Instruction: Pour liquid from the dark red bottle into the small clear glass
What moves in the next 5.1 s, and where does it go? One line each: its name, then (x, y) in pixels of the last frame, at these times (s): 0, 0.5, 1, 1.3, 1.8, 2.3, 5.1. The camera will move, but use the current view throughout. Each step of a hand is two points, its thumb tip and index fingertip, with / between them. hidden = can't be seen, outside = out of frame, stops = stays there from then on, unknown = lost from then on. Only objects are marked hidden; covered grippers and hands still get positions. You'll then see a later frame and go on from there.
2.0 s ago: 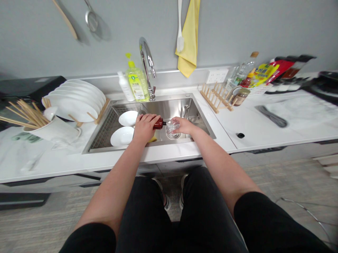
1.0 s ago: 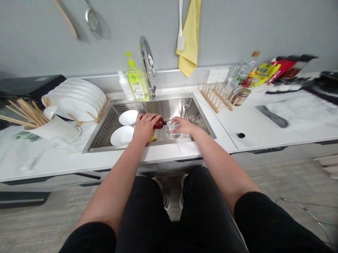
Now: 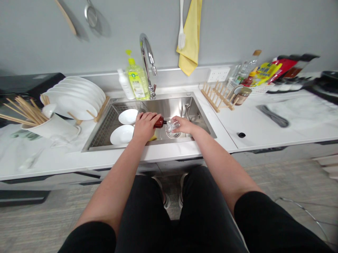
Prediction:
dark red bottle: (156, 122) (156, 122) (156, 121) (151, 118) (131, 128) (121, 155) (118, 160)
small clear glass container: (173, 125) (173, 125) (173, 123) (173, 119) (175, 118) (178, 118) (182, 146)
left hand: (154, 125)/(162, 115) (154, 125)/(161, 115) (157, 127)/(156, 113) (158, 125)/(149, 111) (142, 131)/(127, 116) (135, 156)/(122, 139) (36, 168)/(14, 174)
right hand: (172, 132)/(171, 123) (173, 132)/(171, 123) (171, 129)/(169, 116) (171, 125)/(172, 114) unknown

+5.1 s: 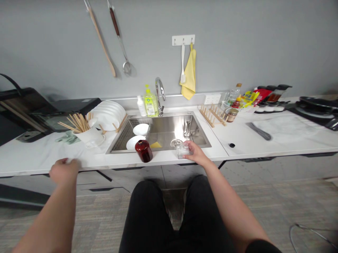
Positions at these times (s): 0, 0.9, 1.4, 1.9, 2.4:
white pump cap: (69, 161) (173, 140) (180, 142) (183, 146) (184, 142)
left hand: (79, 161)/(68, 163) (176, 142)/(175, 142) (184, 144)/(180, 143) (182, 149)/(189, 148) (189, 147)/(185, 140)

